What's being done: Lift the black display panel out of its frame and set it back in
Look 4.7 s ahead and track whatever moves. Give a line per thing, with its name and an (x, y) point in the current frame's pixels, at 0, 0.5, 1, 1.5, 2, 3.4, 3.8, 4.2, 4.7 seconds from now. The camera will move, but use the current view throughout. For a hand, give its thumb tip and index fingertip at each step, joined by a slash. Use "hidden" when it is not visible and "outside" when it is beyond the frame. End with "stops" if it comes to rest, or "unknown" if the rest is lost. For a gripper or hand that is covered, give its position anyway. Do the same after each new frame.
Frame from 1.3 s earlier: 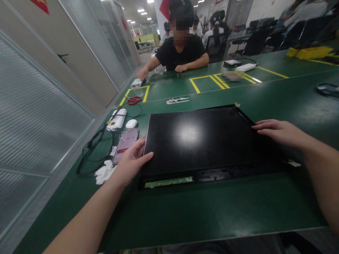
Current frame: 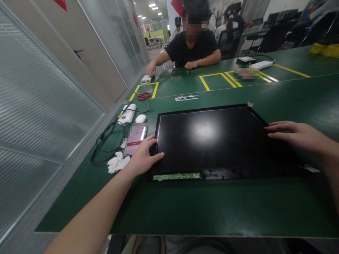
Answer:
left hand: (163, 153)/(160, 142) (164, 154)/(160, 139) (168, 170)/(167, 140) (166, 171)/(170, 145) (165, 171)/(169, 148) stops

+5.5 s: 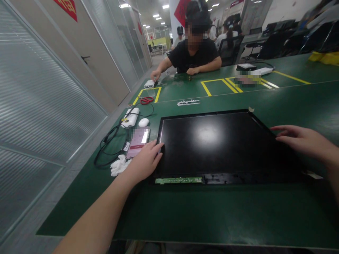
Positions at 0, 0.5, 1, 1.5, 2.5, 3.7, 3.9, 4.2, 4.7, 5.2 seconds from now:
black display panel: (217, 143) (217, 143) (215, 142) (213, 141) (213, 140) (214, 141) (214, 141) (214, 139) (215, 135) (225, 129)
left hand: (161, 153)/(163, 145) (156, 153)/(163, 144) (160, 148)/(156, 137) (156, 146)/(153, 137) (162, 145)/(163, 134) (166, 147)/(166, 136) (167, 150)/(162, 135) (167, 150)/(164, 132) stops
right hand: (279, 139)/(272, 130) (276, 141)/(272, 135) (276, 142)/(272, 136) (271, 144)/(271, 136) (272, 143)/(270, 135) (272, 144)/(271, 135) (272, 144)/(271, 135) (272, 140)/(274, 124) (281, 129)/(274, 126) (323, 117)/(298, 107)

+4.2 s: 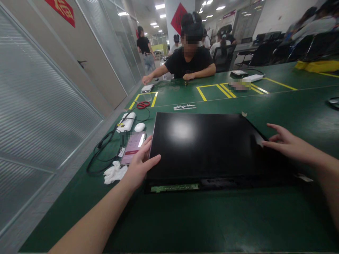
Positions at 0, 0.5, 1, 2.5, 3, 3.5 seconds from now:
black display panel: (210, 143) (210, 139) (220, 133) hidden hidden hidden
left hand: (162, 156)/(159, 138) (160, 157)/(155, 135) (161, 157)/(158, 136) (173, 193)/(180, 160) (172, 200)/(181, 164) (175, 195)/(184, 170)
right hand: (264, 144)/(266, 128) (272, 133)/(266, 131) (308, 123)/(286, 114) unknown

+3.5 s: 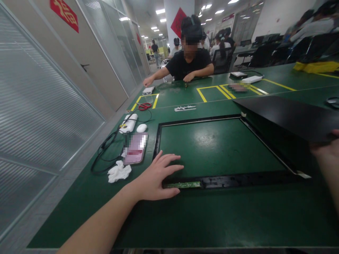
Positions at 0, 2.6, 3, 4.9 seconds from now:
black display panel: hidden (228, 131) (212, 137) (211, 145)
left hand: (177, 193)/(186, 169) (154, 150)/(160, 137) (147, 155)/(152, 134) (164, 156)/(163, 144)

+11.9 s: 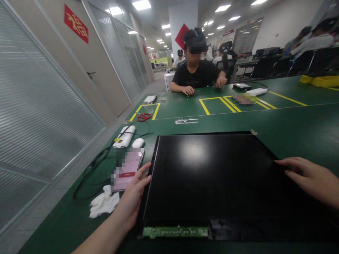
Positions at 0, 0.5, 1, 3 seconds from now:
black display panel: (216, 173) (217, 173) (217, 173) (221, 166)
left hand: (154, 176)/(150, 164) (159, 181)/(159, 164) (162, 182)/(162, 165) (158, 186)/(156, 160)
right hand: (290, 173)/(278, 165) (291, 173)/(278, 165) (289, 174)/(278, 164) (287, 163)/(282, 157)

